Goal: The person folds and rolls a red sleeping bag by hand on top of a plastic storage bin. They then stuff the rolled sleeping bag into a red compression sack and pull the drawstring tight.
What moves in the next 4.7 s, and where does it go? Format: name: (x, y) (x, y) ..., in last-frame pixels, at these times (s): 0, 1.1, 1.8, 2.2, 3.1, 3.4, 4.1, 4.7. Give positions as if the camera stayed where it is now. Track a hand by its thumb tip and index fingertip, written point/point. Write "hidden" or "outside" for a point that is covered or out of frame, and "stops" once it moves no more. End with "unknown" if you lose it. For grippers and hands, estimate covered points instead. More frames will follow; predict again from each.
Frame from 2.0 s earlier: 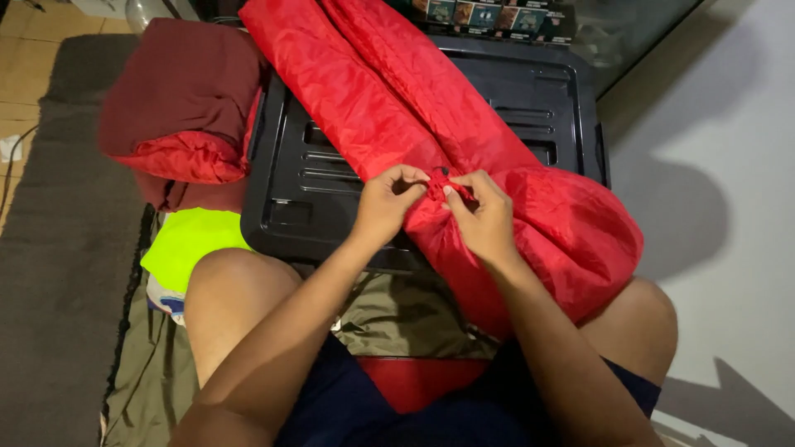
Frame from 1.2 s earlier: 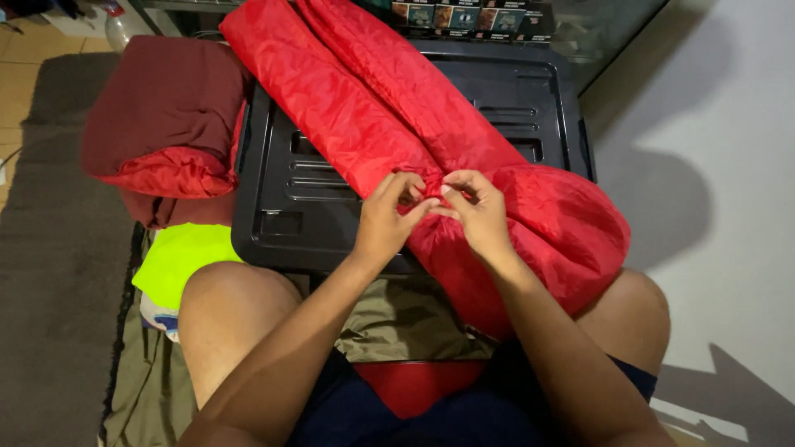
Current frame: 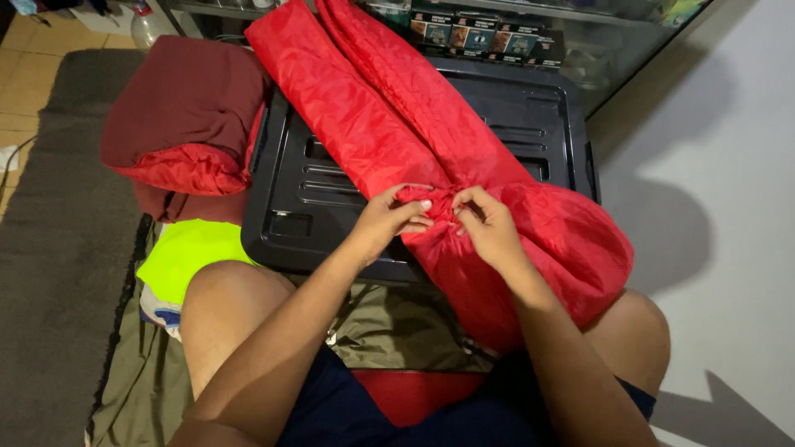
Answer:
red compression sack: (447, 223) (444, 215) (453, 212) (440, 213) (411, 206) (403, 185) (361, 205) (282, 184)
left hand: (432, 205)/(429, 190) (401, 194)/(409, 174) (416, 194)/(421, 176) (419, 189)/(419, 176) (343, 205)/(343, 164) (282, 153)/(270, 135) (414, 212)/(420, 193) (261, 145)/(264, 126)
right hand: (459, 211)/(454, 204) (497, 183)/(499, 174) (490, 187)/(523, 146) (450, 200)/(453, 181) (463, 189)/(473, 173) (474, 191)/(483, 174) (424, 213)/(417, 192) (463, 192)/(463, 177)

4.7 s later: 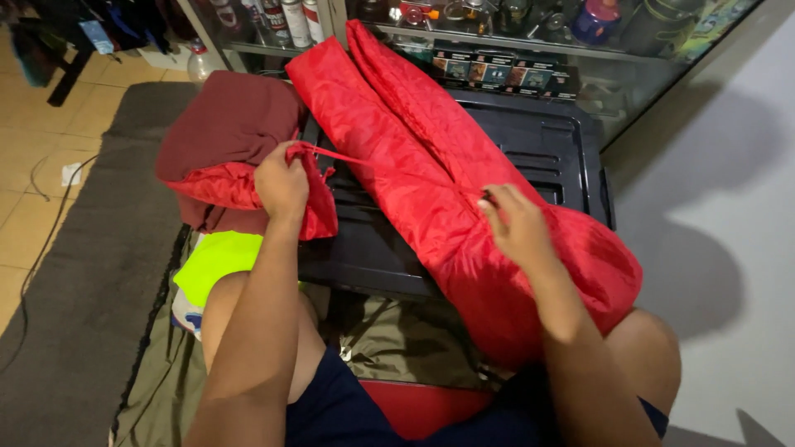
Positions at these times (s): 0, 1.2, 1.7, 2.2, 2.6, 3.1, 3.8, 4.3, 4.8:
red compression sack: (313, 192) (404, 247) (419, 227) (403, 257) (409, 252) (370, 205) (412, 208) (433, 212) (449, 239)
left hand: (295, 158)/(299, 142) (428, 216)/(427, 216) (381, 196)/(377, 186) (379, 260)/(388, 216) (366, 255)/(391, 215) (372, 205)/(357, 143) (392, 225)/(391, 183) (376, 184)/(377, 175) (406, 241)/(380, 203)
right hand: (479, 203)/(479, 190) (443, 221)/(435, 217) (476, 212)/(481, 200) (457, 269)/(439, 255) (455, 277)/(464, 227) (371, 233)/(379, 190) (422, 142)/(453, 145) (555, 175)/(524, 170) (518, 211)/(528, 179)

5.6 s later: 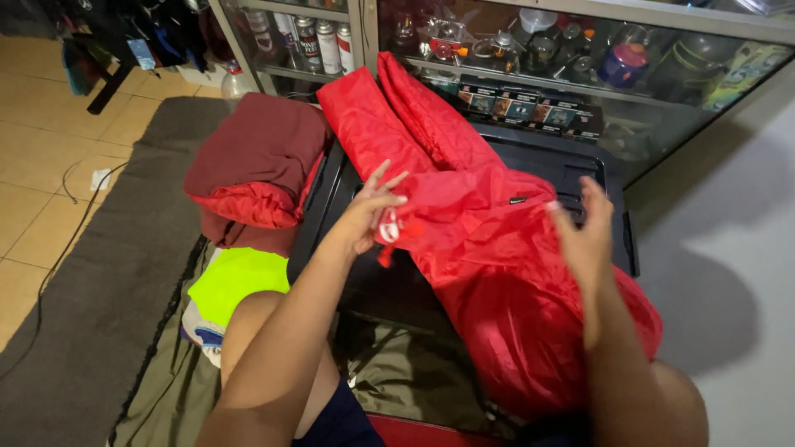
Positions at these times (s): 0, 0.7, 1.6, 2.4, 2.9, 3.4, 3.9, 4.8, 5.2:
red compression sack: (466, 221) (487, 216) (464, 236) (475, 229) (464, 228) (423, 219) (395, 219) (427, 225) (426, 223)
left hand: (404, 202)/(390, 163) (455, 252)/(462, 196) (431, 204)/(432, 211) (424, 189)/(434, 172) (442, 195)/(443, 195) (309, 140)/(305, 135) (472, 266)/(462, 205) (397, 222)/(421, 193) (362, 200)/(384, 187)
right hand: (547, 209)/(583, 178) (505, 203)/(504, 194) (494, 226)/(499, 207) (517, 205)/(524, 187) (465, 249)/(489, 193) (518, 207)/(523, 188) (475, 238)/(490, 192) (515, 221)/(505, 216) (513, 228)/(498, 212)

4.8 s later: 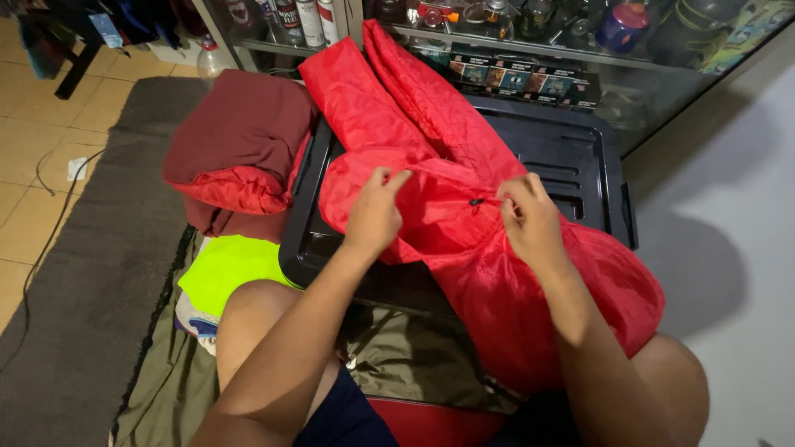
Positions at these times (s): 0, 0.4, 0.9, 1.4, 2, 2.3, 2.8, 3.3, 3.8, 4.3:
red compression sack: (416, 209) (415, 206) (397, 203) (386, 223) (412, 214) (473, 202) (527, 182) (516, 223) (577, 263) (607, 280)
left hand: (384, 206)/(409, 175) (346, 185)/(370, 170) (415, 213)/(420, 178) (341, 183)/(346, 140) (482, 203)/(501, 198) (441, 247)/(446, 197) (431, 163)/(427, 167) (450, 185)/(434, 149) (479, 229)/(485, 223) (516, 230)/(531, 227)
right hand: (507, 201)/(497, 197) (505, 208)/(490, 192) (446, 243)/(450, 204) (433, 254)/(448, 267) (462, 230)/(480, 158) (563, 180)/(565, 159) (646, 208)/(661, 178) (627, 212)/(636, 195) (711, 280)/(704, 265) (725, 324)/(713, 310)

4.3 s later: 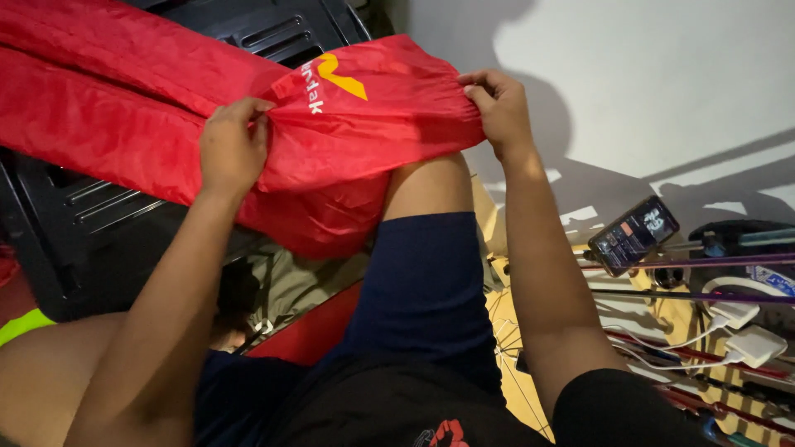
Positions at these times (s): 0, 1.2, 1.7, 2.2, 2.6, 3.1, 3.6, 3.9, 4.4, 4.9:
red compression sack: (366, 114) (57, 113) outside outside (46, 126) (229, 85) (225, 116) (248, 119) (243, 118) (238, 141)
left hand: (258, 120)/(271, 107) outside outside outside outside (75, 120)/(91, 122) (152, 179)/(111, 135) (108, 141)/(99, 133) (100, 141)/(94, 127) (211, 160)/(196, 126)
right hand: (470, 89)/(456, 83) (205, 65)/(169, 31) (39, 45)/outside outside outside outside (293, 65)/(281, 17) (331, 29)/(325, 2) (317, 40)/(329, 13) (239, 124)/(225, 110)

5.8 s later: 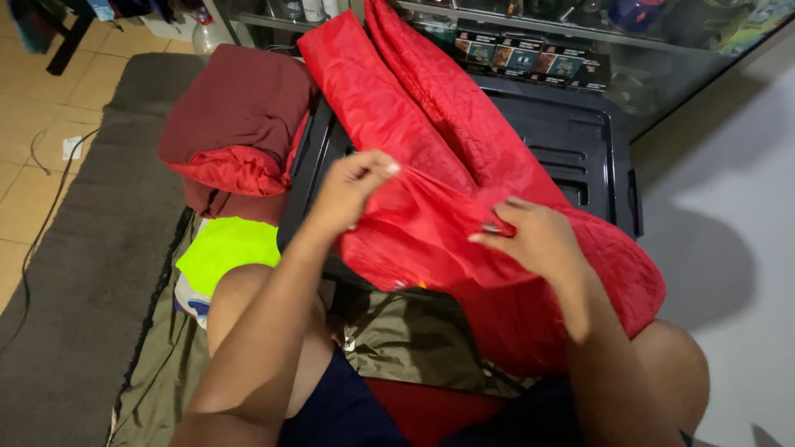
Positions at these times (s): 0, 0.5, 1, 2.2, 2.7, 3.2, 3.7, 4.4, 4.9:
red compression sack: (422, 233) (431, 212) (414, 229) (417, 236) (319, 180) (324, 191) (326, 216) (350, 233) (331, 207)
left hand: (398, 168)/(399, 165) (321, 147)/(320, 145) (366, 153)/(355, 137) (411, 229)/(427, 243) (279, 201)/(260, 131) (326, 233)/(330, 231) (359, 236)/(369, 229) (309, 191)/(305, 159) (306, 183)/(305, 159)
right hand: (478, 240)/(493, 219) (531, 210)/(536, 190) (502, 211)/(500, 199) (504, 215)/(494, 204) (397, 211)/(404, 218) (395, 208)/(400, 196) (406, 256)/(372, 225) (336, 162)/(328, 106) (323, 156)/(316, 119)

